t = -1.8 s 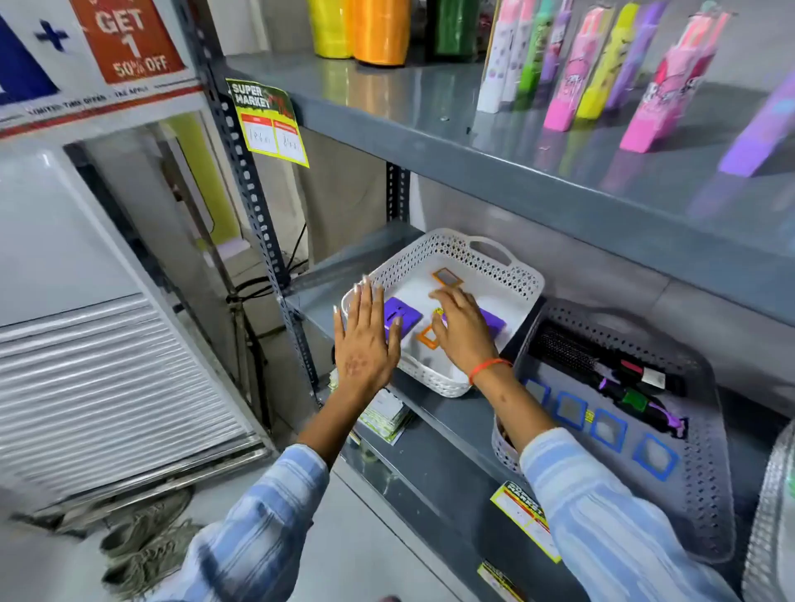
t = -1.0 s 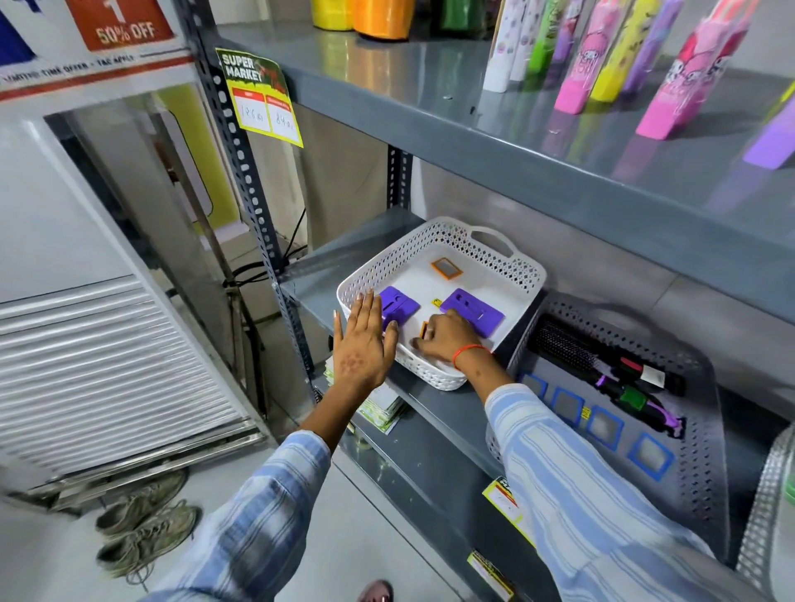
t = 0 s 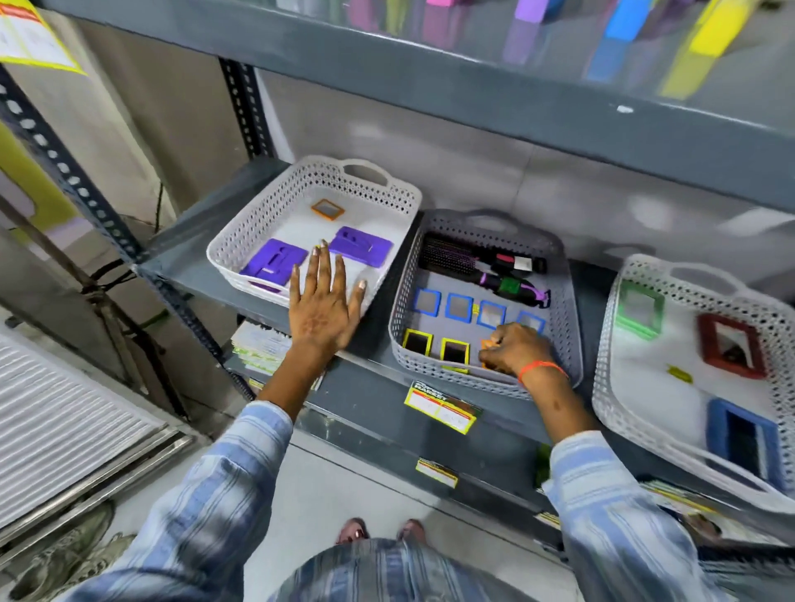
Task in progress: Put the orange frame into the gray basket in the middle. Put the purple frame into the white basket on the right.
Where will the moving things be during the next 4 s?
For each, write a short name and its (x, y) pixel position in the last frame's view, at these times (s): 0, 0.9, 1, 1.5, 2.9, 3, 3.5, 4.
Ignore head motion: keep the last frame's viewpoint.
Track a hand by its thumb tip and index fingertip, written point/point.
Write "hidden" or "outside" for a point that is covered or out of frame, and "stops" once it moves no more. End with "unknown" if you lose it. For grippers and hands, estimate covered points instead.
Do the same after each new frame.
small orange frame: (492, 344) hidden hidden hidden (491, 362) stops
small orange frame: (327, 209) (327, 209) (327, 209) (320, 208) (515, 325) (526, 359) (523, 366) hidden
left hand: (357, 283)/(333, 254) (316, 252)/(285, 228) (315, 253)/(285, 229) (313, 252)/(283, 232) (364, 279)/(344, 250) (366, 279)/(345, 249) (368, 279)/(346, 249) (323, 269)/(295, 242)
right hand: (484, 353)/(494, 346) (344, 231)/(352, 229) (337, 229)/(342, 224) (322, 226)/(316, 203) (507, 341)/(522, 333) (514, 360)/(532, 348) (512, 364)/(528, 351) (417, 283)/(442, 276)

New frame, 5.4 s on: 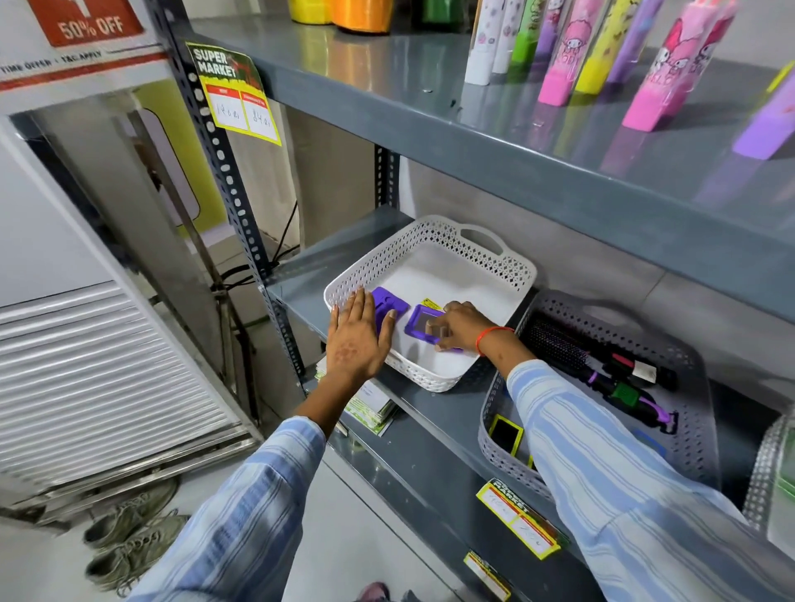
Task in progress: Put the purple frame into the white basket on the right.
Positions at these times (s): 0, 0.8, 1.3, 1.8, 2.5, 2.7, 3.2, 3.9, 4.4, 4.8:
purple frame: (429, 325) (622, 357) (787, 574) outside stops
purple frame: (386, 307) (386, 307) (386, 307) (386, 307) (386, 307) (373, 311) (396, 304) (414, 317) (733, 431) outside
left hand: (392, 313)/(365, 289) (505, 369)/(483, 319) (534, 414)/(510, 360) (511, 388)/(489, 338) (364, 318)/(338, 288) (362, 319)/(337, 289) (363, 318)/(338, 290) (371, 322)/(349, 290) (565, 419)/(541, 362) (593, 450)/(565, 391)
right hand: (440, 346)/(433, 330) (600, 372)/(622, 377) (759, 559)/(773, 581) (687, 428)/(688, 415) (397, 306)/(405, 289) (380, 315)/(398, 293) (428, 309)/(420, 304) (421, 341)/(444, 318) (713, 443)/(751, 433) (786, 589)/outside

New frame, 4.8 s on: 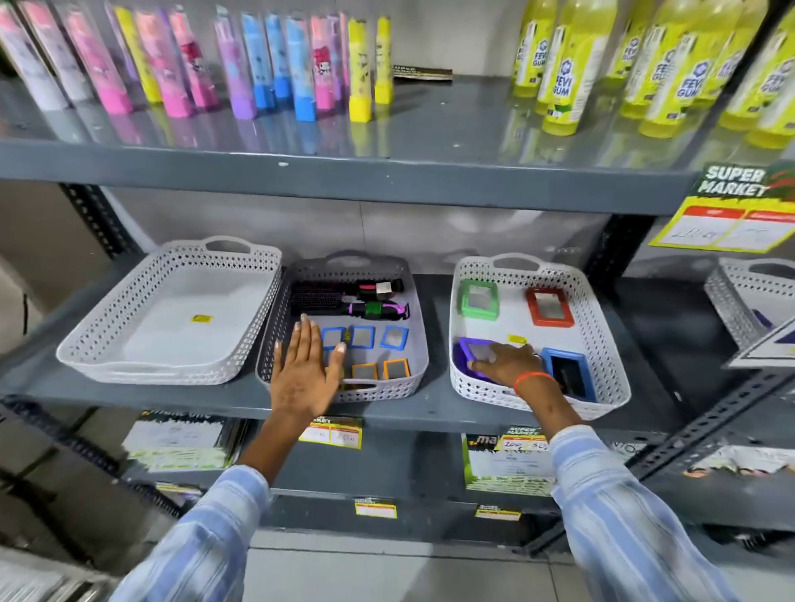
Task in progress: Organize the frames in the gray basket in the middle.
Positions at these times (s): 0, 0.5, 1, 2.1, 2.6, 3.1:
left hand: (338, 348)/(310, 321) (338, 347)/(311, 321) (314, 352)/(291, 324) stops
right hand: (470, 362)/(494, 350) (477, 374)/(484, 363) (392, 339)/(390, 332) (393, 339)/(387, 327) (367, 370)/(363, 369) (401, 364)/(400, 362)

